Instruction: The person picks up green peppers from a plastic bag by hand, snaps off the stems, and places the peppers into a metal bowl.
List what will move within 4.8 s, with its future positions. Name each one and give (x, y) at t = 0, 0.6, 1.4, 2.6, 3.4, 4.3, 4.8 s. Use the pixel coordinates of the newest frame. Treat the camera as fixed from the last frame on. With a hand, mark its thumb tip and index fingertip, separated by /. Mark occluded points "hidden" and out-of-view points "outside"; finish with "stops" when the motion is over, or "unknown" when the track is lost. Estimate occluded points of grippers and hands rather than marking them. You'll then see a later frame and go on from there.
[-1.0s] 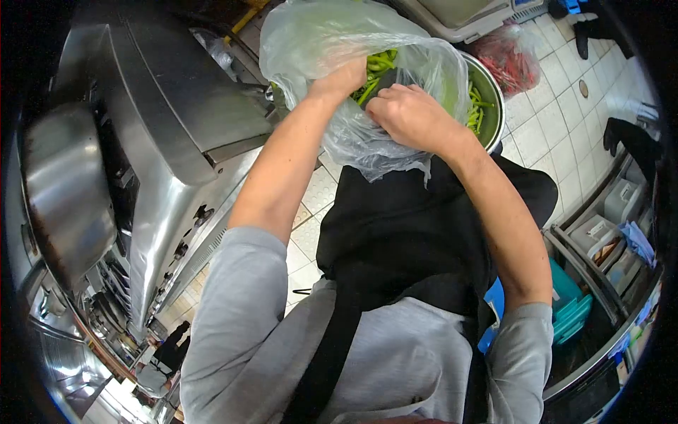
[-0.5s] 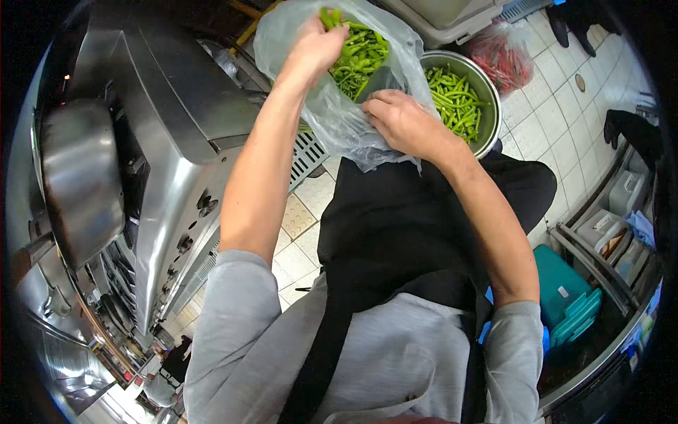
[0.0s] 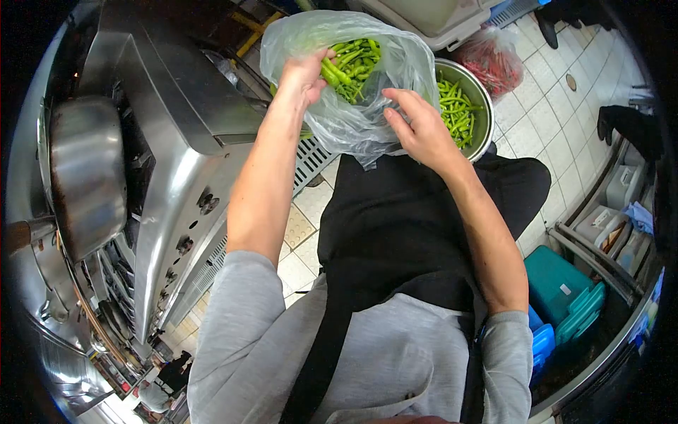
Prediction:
pair of green peppers: (334, 73) (337, 70) (337, 86) (344, 90) (305, 92) (356, 92) (462, 147)
left hand: (325, 45)/(328, 48) (325, 40)/(331, 40) (339, 65)/(349, 67) (341, 67)/(354, 71) (316, 91)/(319, 81) (352, 107)/(346, 72) (327, 48)/(319, 37)
right hand: (390, 114)/(388, 96) (349, 91)/(355, 90) (348, 96)/(344, 90) (344, 116)/(340, 110) (335, 76)/(344, 40) (349, 76)/(356, 63) (462, 137)/(456, 117)

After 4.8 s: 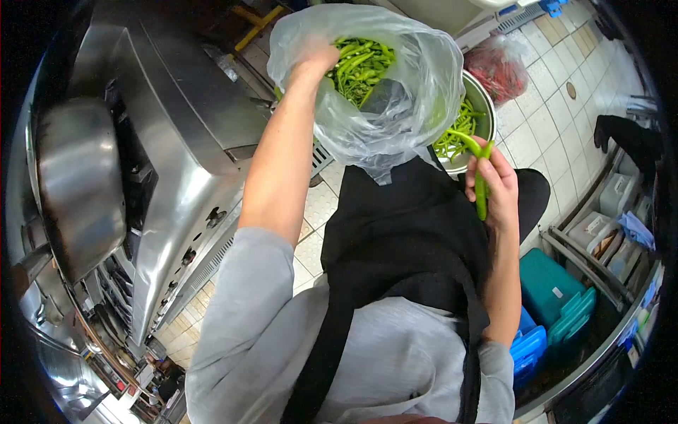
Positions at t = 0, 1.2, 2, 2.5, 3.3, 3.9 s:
green pepper: hidden (436, 132) (450, 204) (467, 217) hidden hidden
left hand: (340, 51)/(330, 38) (439, 148)/(441, 136) (445, 212)/(443, 199) (466, 229)/(458, 219) (391, 76)/(376, 74) (363, 95)/(357, 83)
right hand: (481, 161)/(474, 138) (451, 181)/(454, 155) (459, 214)/(459, 200) (479, 214)/(466, 213) (496, 210)/(487, 205) (489, 205)/(476, 199)

